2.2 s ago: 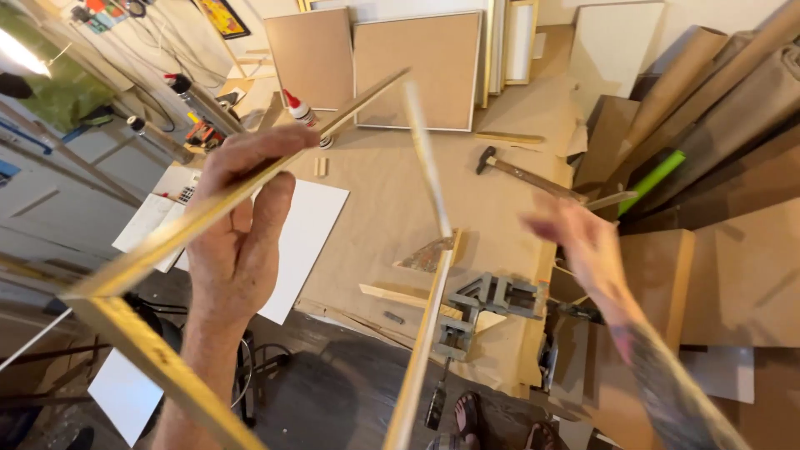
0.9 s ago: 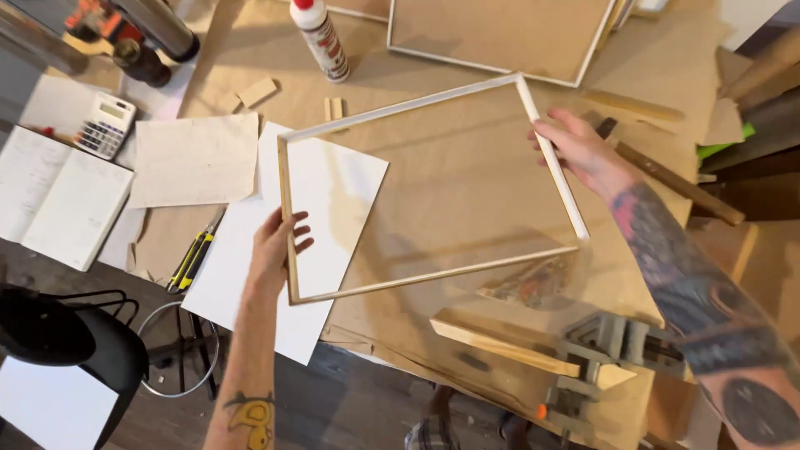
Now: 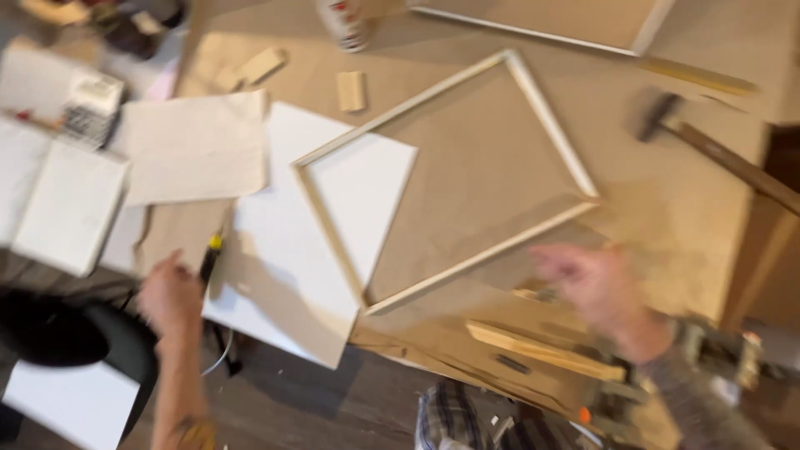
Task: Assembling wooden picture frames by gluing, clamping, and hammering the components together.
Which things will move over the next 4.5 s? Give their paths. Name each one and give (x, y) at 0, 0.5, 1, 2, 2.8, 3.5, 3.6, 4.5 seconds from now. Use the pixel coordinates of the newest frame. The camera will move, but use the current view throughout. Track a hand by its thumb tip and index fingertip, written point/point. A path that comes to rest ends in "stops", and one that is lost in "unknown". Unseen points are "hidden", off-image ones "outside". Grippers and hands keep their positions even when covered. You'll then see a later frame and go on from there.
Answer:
yellow and black utility knife: (211, 254) (266, 255) (496, 379) outside outside outside outside (240, 311)
left hand: (185, 275)/(186, 256) (258, 263)/(245, 253) (509, 382)/(489, 364) (605, 386)/(609, 361) (604, 387)/(611, 365) outside outside (321, 444)/(341, 443)
right hand: (551, 268)/(535, 258) (530, 384)/(520, 362) (571, 424)/(558, 391) (674, 432)/(681, 408) (696, 448)/(689, 413) outside outside (262, 292)/(255, 295)

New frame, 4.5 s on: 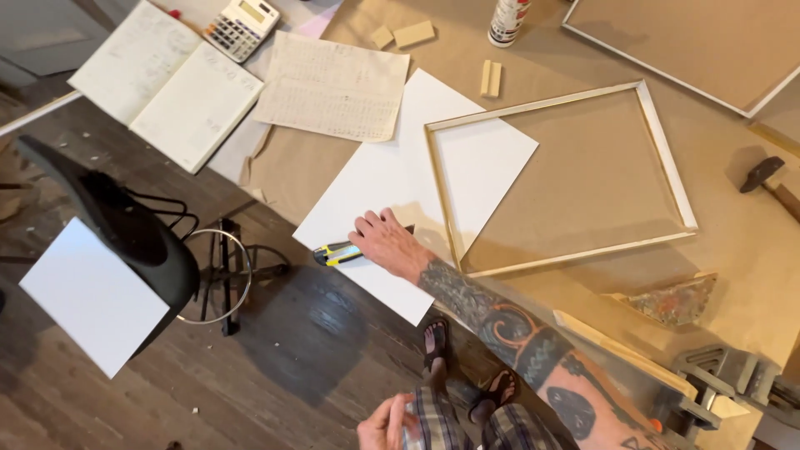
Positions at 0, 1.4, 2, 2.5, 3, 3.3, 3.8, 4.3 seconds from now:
thin wooden picture frame: (558, 179) (628, 225) (649, 258) (657, 264) (641, 267) (648, 267) (664, 268) (661, 265)
yellow and black utility knife: (350, 250) (371, 236) stops
left hand: (403, 396)/(419, 402) (566, 289)/(583, 284) (574, 314)/(591, 312) (575, 317)/(596, 320) (567, 317)/(578, 322) (587, 326)/(597, 326) (663, 390)/(688, 391) (693, 408)/(722, 402)
right hand: (369, 239)/(362, 241) (762, 303)/(768, 273) (785, 363)/(780, 324) (772, 377)/(774, 348) (756, 351)/(754, 335) (763, 349)/(756, 331) (772, 345)/(767, 328) (771, 335)/(769, 325)

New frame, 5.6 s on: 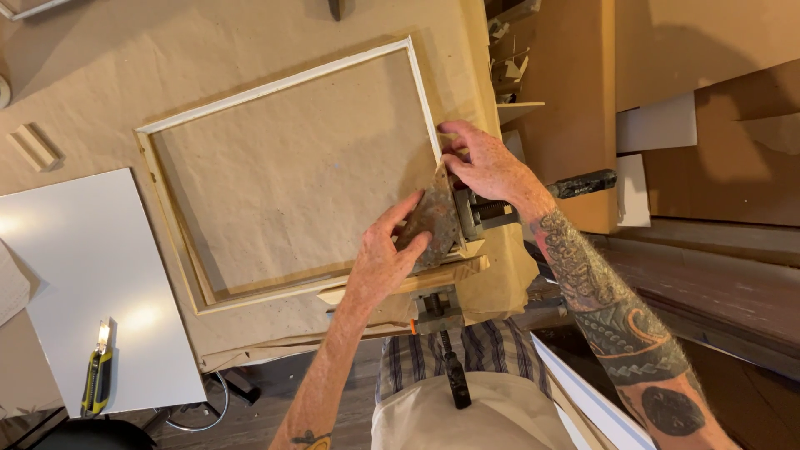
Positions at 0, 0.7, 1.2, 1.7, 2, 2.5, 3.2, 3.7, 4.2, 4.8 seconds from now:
paint-stained triangular plate: (432, 222) (421, 242) (416, 248) (411, 248) (422, 229) (426, 222) (427, 223) (431, 222) (430, 221) (423, 221)
left hand: (429, 232)/(422, 190) (369, 305)/(367, 262) (359, 300)/(367, 274) (372, 304)/(376, 270) (405, 301)/(429, 280) (427, 286)/(436, 277) (425, 286)/(435, 278) (426, 282)/(435, 275) (429, 282)/(438, 275) (422, 285)/(435, 274)
right hand: (444, 158)/(441, 129) (422, 249)/(399, 205) (429, 269)/(402, 236) (429, 267)/(403, 229) (519, 314)/(516, 297) (465, 385)/(459, 375) (465, 379)/(452, 374) (463, 366)/(443, 377) (460, 357)/(452, 351) (429, 360)/(441, 372)

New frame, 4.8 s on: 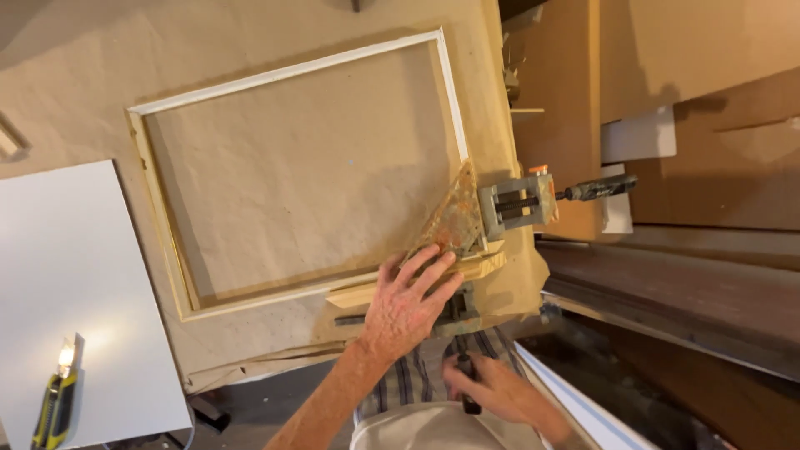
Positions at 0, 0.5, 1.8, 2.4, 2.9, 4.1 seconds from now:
paint-stained triangular plate: (454, 219) (459, 208) (475, 199) (477, 199) (472, 204) (473, 216)
metal corner clamp: (485, 238) (485, 243) (474, 250) (487, 240) stops
left hand: (441, 290)/(457, 277) (478, 290)/(482, 246) (480, 281)/(480, 251) (481, 284)/(490, 245) (479, 285)/(486, 249) (475, 278)/(487, 251)
right hand: (447, 370)/(459, 383) (438, 48)/(438, 16) (588, 177)/(582, 195) (600, 208)/(598, 170) (594, 186)/(611, 202) (577, 201)/(577, 189)

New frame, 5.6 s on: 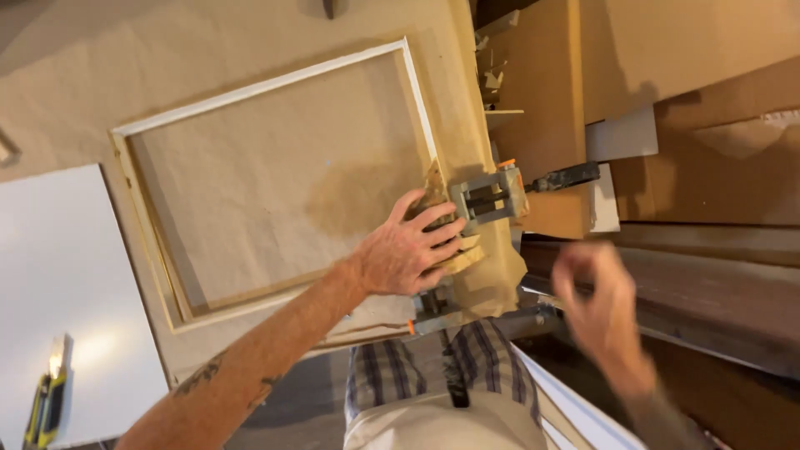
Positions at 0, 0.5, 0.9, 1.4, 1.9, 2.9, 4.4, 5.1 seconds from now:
thin wooden picture frame: (289, 185) (289, 185) (289, 185) (289, 185) (289, 185) (303, 184) (306, 189) (304, 190)
paint-stained triangular plate: (430, 202) (425, 196) (425, 202) (421, 205) (425, 199) (425, 232) stops
mitered wood strip: (419, 271) (419, 271) (419, 271) (419, 271) (419, 271) (394, 286) (405, 287) (404, 285)
left hand: (448, 274)/(454, 244) (444, 272)/(450, 241) (440, 277)/(451, 247) (442, 271)/(453, 244) (441, 270)/(454, 242) (342, 285)/(351, 279) stops
right hand: (549, 270)/(549, 264) (449, 347)/(439, 383) (434, 354)/(423, 388) (466, 376)/(427, 386) (426, 370)/(473, 346) (407, 299)/(443, 271) stops

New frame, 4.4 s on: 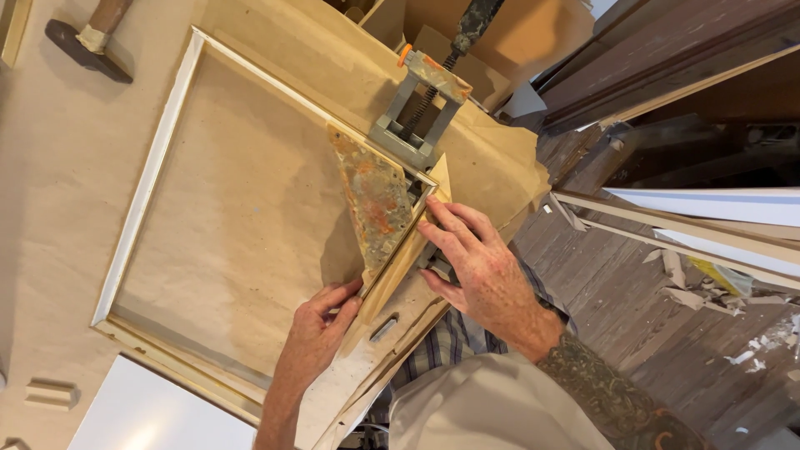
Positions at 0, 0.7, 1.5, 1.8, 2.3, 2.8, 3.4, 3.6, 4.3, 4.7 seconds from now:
paint-stained triangular plate: (374, 198) (374, 198) (374, 198) (374, 198) (354, 170) stops
metal corner clamp: (425, 169) (425, 169) (425, 169) (425, 169) (425, 169) (425, 169) (425, 169) (425, 169) (406, 175) (406, 175)
left hand: (358, 301)/(366, 283) (359, 301)/(365, 284) (358, 298)/(365, 283) (350, 273)/(349, 251) (416, 235)/(432, 182) (416, 235)/(434, 181) (418, 232)/(434, 180) (414, 235)/(432, 182) stops
right hand: (421, 269)/(423, 225) (421, 270)/(422, 224) (419, 272)/(420, 223) (418, 270)/(421, 223) (417, 267)/(420, 217) (418, 275)/(423, 220) (465, 234)/(468, 157) (505, 238)/(513, 186) (533, 309)/(525, 303) (520, 329)/(524, 293)

